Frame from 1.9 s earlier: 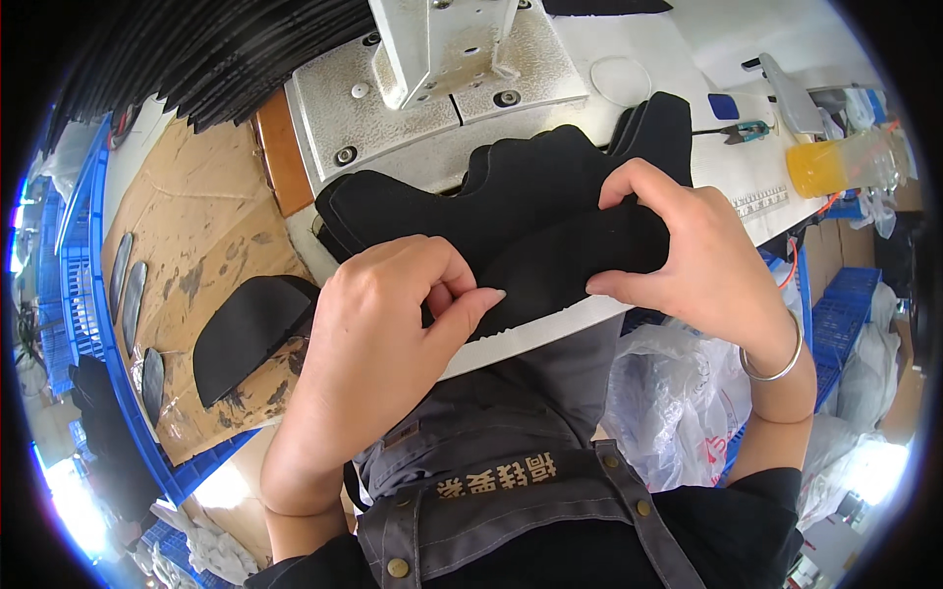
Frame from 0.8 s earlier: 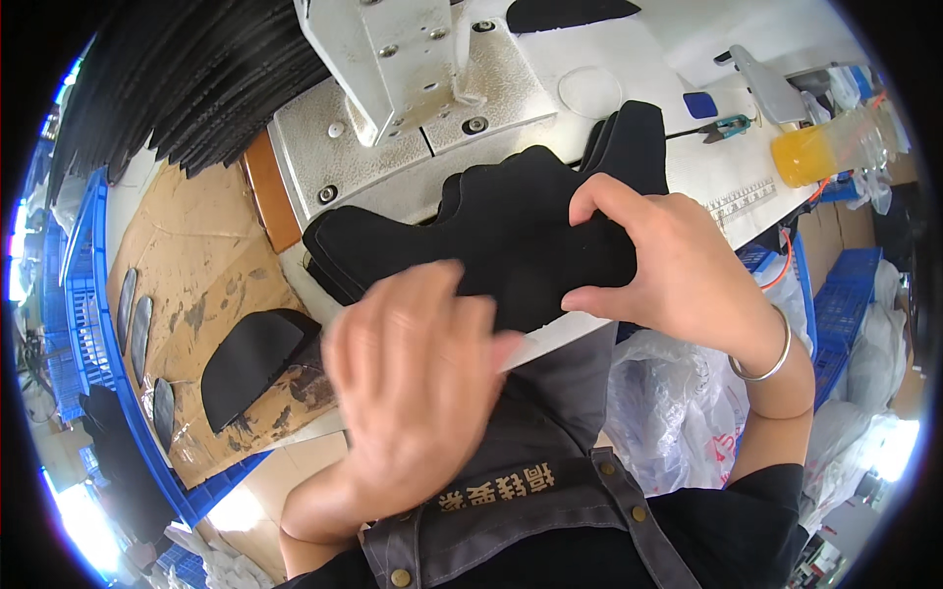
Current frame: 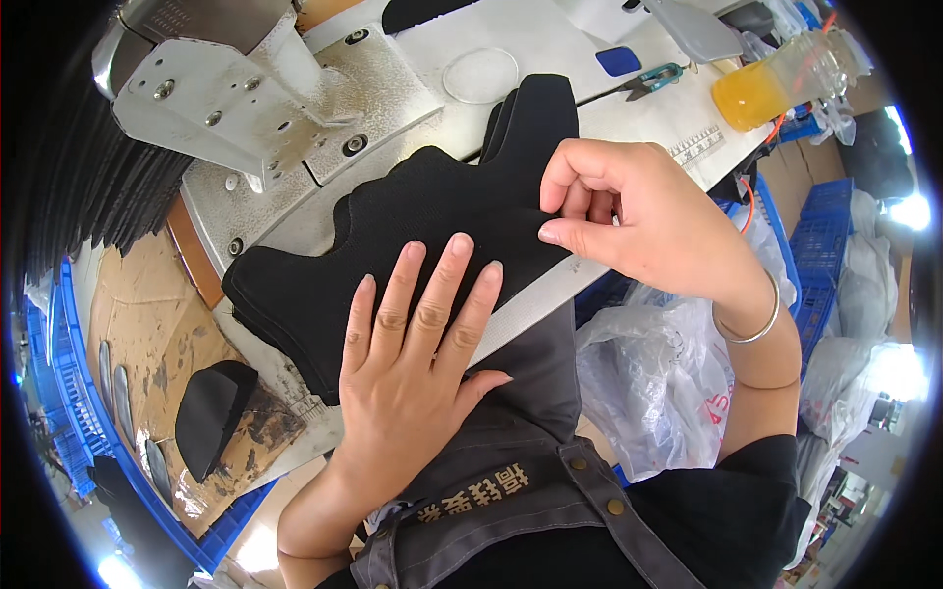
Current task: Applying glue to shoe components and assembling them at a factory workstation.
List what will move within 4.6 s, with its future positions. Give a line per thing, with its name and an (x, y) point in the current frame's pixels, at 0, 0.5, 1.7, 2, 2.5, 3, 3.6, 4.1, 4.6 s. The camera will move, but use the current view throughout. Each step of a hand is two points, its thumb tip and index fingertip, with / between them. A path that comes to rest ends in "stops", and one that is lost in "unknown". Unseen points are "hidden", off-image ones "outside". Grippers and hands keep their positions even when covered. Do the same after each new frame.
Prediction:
large black notched shoe panel: (413, 236) (413, 236) (413, 236) (413, 236) (413, 236) (415, 249) (338, 287) hidden hidden
black half-moon reinforcement piece: (469, 272) (470, 273) (475, 274) (474, 269) (478, 273) (489, 279) (404, 405) hidden hidden
left hand: (495, 379)/(493, 270) (494, 378)/(502, 283) (533, 355)/(533, 224) (524, 357)/(542, 231) (527, 347)/(544, 234) (527, 348)/(487, 204) (352, 380)/(327, 255) unknown
right hand: (553, 235)/(567, 216) (555, 236)/(560, 210) (573, 229)/(568, 197) (571, 233)/(564, 198) (575, 236)/(570, 203) (591, 243)/(571, 209) (684, 301)/(670, 288) (517, 244)/(487, 194) (556, 4)/outside

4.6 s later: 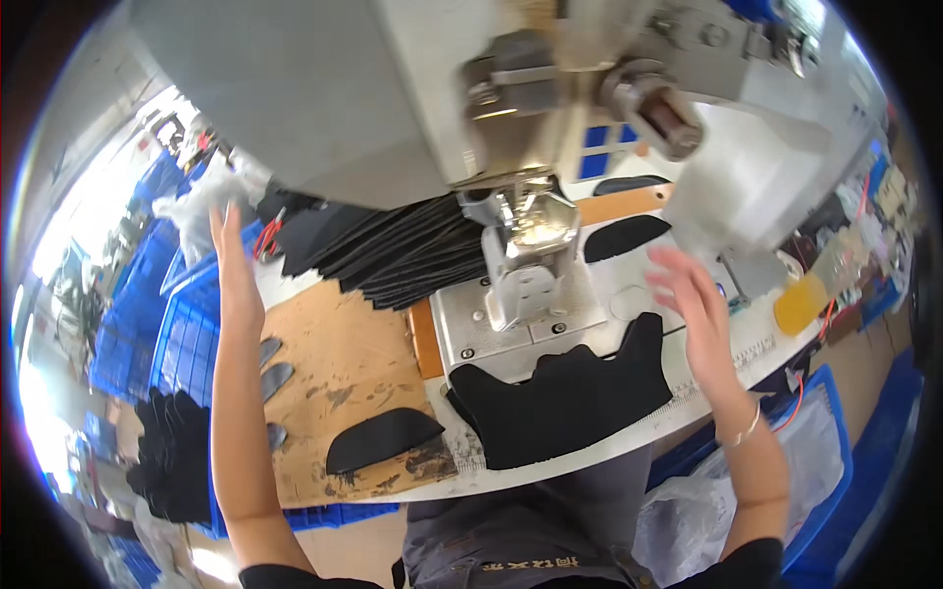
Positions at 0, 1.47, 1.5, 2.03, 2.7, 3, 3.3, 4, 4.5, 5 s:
black half-moon reinforcement piece: (268, 350) (235, 374) (234, 373) (233, 357) (298, 355) (525, 470) (591, 473) (589, 420) stops
left hand: (229, 206)/(236, 189) (286, 338)/(279, 335) (283, 337)/(277, 334) (281, 340)/(276, 336) (292, 362)/(278, 348) (513, 473)/(495, 459) (544, 495)/(510, 396) (572, 440)/(551, 427) (572, 435)/(546, 415) (569, 442)/(551, 406)
right hand: (680, 276)/(658, 254) (675, 378)/(662, 379) (674, 383)/(661, 384) (662, 408)/(650, 409) (589, 456)/(604, 415) (548, 496)/(550, 458) (607, 481)/(600, 454) (623, 431)/(610, 393) (617, 429)/(613, 392) (616, 427)/(609, 391)

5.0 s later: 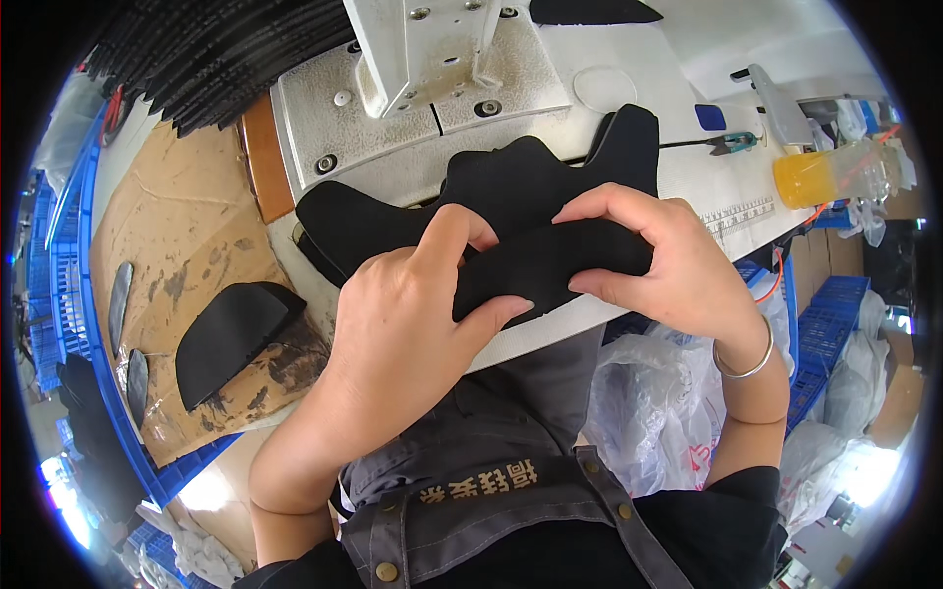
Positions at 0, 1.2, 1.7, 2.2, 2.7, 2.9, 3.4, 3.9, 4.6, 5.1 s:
large black notched shoe panel: (501, 218) (501, 218) (501, 218) (501, 218) (501, 218) (501, 218) (501, 218) (501, 218) (501, 218) (502, 237)
black half-moon reinforcement piece: (545, 268) (509, 280) (508, 281) (511, 282) (501, 282) (516, 285) (544, 259) (546, 261) (538, 272) (561, 303)
left hand: (507, 306)/(473, 247) (449, 291)/(409, 287) (467, 304)/(430, 309) (450, 293)/(418, 294) (427, 293)/(375, 276) (538, 388)/(551, 259) (529, 375)/(554, 257) (524, 369)/(555, 264) (503, 378)/(496, 298) (477, 290)/(525, 190)
right hand: (582, 282)/(570, 221) (571, 300)/(571, 215) (584, 291)/(585, 211) (585, 292)/(585, 213) (577, 292)/(578, 210) (570, 286)/(566, 211) (606, 239)/(612, 211) (610, 244)/(613, 221) (603, 291)/(589, 209) (656, 301)/(684, 253)

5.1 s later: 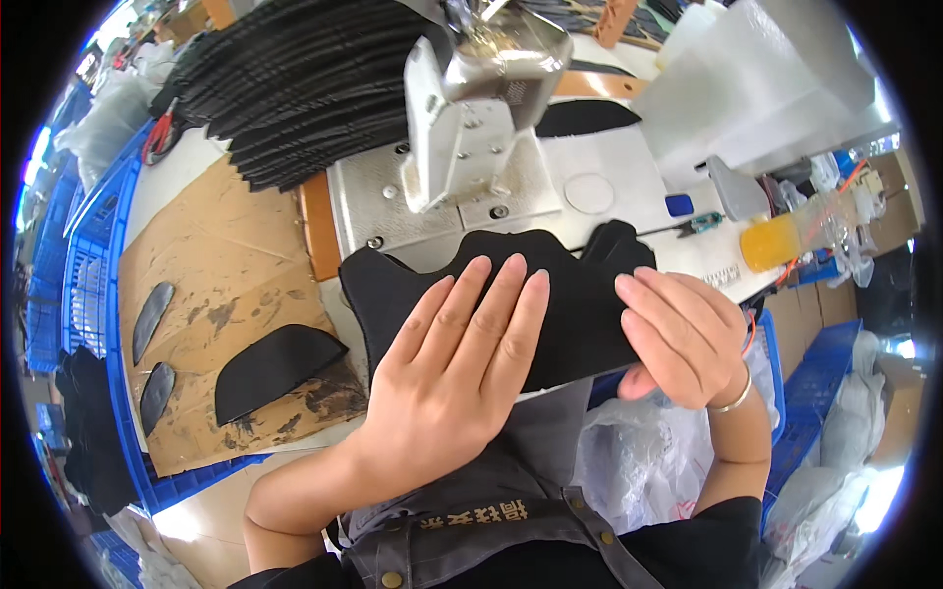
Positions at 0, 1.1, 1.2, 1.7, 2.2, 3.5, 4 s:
large black notched shoe panel: (508, 309) (241, 6) (241, 6) (241, 6) hidden hidden hidden
black half-moon reinforcement piece: (150, 320) (150, 320) (150, 320) (162, 294) (198, 335) (538, 340) (539, 341)
left hand: (490, 345)/(527, 277) outside (133, 22)/(155, 2) (176, 296)/(171, 270) (204, 349)/(170, 299) (491, 358)/(463, 349) (505, 359)/(460, 347)
right hand: (618, 353)/(637, 317) (582, 339)/(576, 301) (584, 336)/(578, 301) (591, 334)/(579, 309) (518, 403)/(516, 358) (578, 341)/(564, 302) (571, 353)/(564, 289)

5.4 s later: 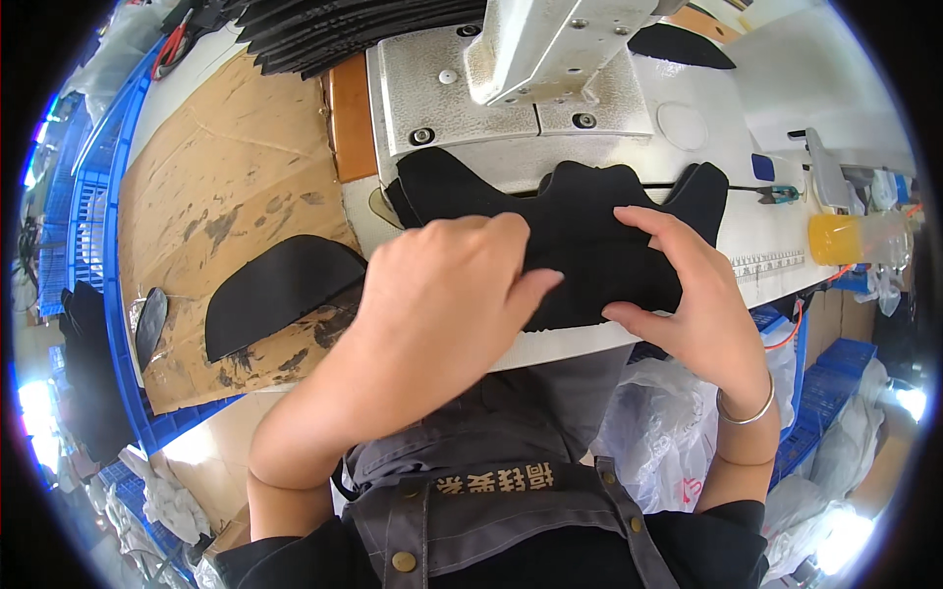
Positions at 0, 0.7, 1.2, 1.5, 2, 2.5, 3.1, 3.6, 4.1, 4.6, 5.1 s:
black half-moon reinforcement piece: (582, 284) (588, 283) (585, 283) (588, 285) (577, 286) (576, 284) (606, 282) (605, 280) (605, 278) (601, 282) (598, 286)
left hand: (541, 276)/(495, 276) (554, 293)/(522, 255) (536, 294)/(501, 282) (553, 305)/(520, 290) (530, 282)/(497, 271) (522, 290)/(500, 268) (588, 369)/(610, 261) (585, 372)/(629, 285) (579, 368)/(627, 282) (590, 362)/(625, 288) (562, 372)/(568, 267)
right hand: (618, 309)/(626, 214) (618, 309)/(626, 215) (619, 306)/(626, 214) (617, 307)/(623, 216) (621, 308)/(627, 214) (615, 315)/(619, 217) (662, 277)/(665, 226) (667, 275)/(663, 230) (667, 275)/(665, 237) (683, 278)/(687, 233) (637, 331)/(656, 244)

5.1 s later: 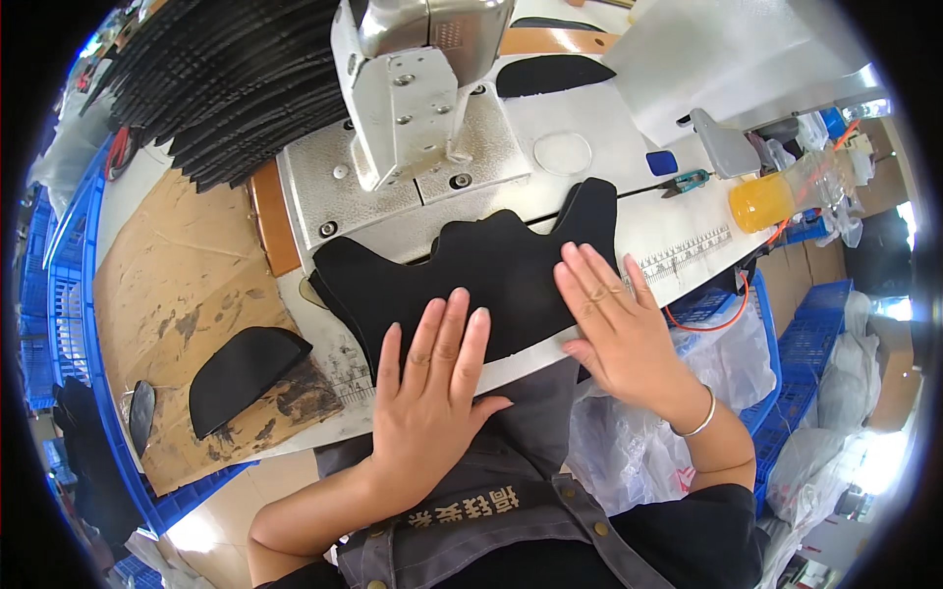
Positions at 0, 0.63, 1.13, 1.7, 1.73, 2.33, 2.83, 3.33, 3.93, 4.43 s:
large black notched shoe panel: (479, 283) (488, 270) (183, 396) (171, 148) (174, 136) outside outside hidden hidden hidden
black half-moon reinforcement piece: (513, 321) (522, 307) (219, 511) hidden hidden hidden hidden hidden hidden hidden
black half-moon reinforcement piece: (141, 415) (141, 415) hidden hidden hidden (139, 406) (145, 408) (102, 401) (493, 387) (521, 382)
left hand: (501, 403)/(475, 312) (514, 356)/(492, 254) unknown
right hand: (565, 351)/(560, 270) (598, 294)/(594, 265) (598, 302)/(622, 244) (574, 284)/(577, 236) (570, 285)/(573, 239) (604, 263)/(596, 228) (596, 280)/(591, 248) (579, 281)/(581, 250) (542, 401)/(539, 356) (564, 384)/(546, 347)

